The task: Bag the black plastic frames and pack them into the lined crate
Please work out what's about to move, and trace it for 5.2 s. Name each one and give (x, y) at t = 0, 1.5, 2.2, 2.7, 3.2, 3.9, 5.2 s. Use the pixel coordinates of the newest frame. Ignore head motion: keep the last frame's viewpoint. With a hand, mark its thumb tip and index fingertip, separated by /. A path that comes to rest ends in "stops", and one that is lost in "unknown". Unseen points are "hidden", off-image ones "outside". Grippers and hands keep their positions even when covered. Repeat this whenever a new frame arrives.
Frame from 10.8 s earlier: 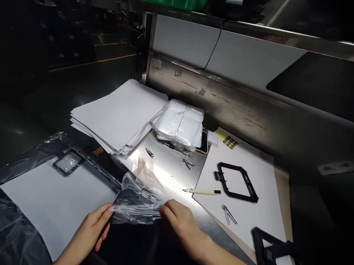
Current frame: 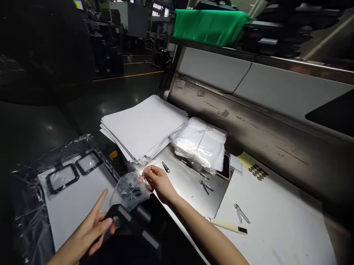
black plastic frame: (126, 239) (82, 263) outside (91, 254) (83, 246) (87, 186) (86, 219)
clear plastic bag: (130, 191) (103, 224) (95, 217) (95, 216) (92, 221) (91, 192) (86, 217)
left hand: (110, 212)/(107, 190) (59, 258)/outside (63, 253)/outside (62, 253)/outside (55, 247)/outside (86, 254)/(91, 244) (79, 226)/(84, 225)
right hand: (143, 170)/(145, 174) outside/(98, 263) (106, 233)/(106, 238) (114, 216)/(116, 220) (107, 240)/(117, 226) (98, 194)/(100, 195) (87, 214)/(88, 221)

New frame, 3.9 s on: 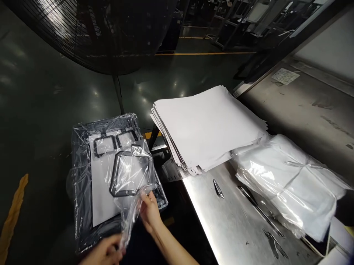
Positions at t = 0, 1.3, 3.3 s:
black plastic frame: (132, 174) (125, 206) hidden
clear plastic bag: (133, 180) (125, 203) hidden
left hand: (123, 245)/(127, 233) (119, 210)/(123, 210) unknown
right hand: (142, 190)/(141, 188) (126, 199)/(125, 207) unknown

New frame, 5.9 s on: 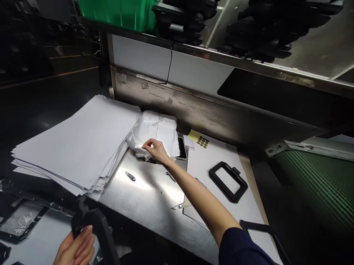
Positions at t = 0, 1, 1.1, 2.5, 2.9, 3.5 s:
black plastic frame: (97, 236) hidden hidden hidden hidden outside
clear plastic bag: (148, 136) hidden hidden hidden hidden outside
left hand: (94, 219)/(93, 225) outside outside unknown
right hand: (142, 147)/(143, 149) (39, 259)/(59, 248) outside/(56, 257) outside outside (55, 254)/outside

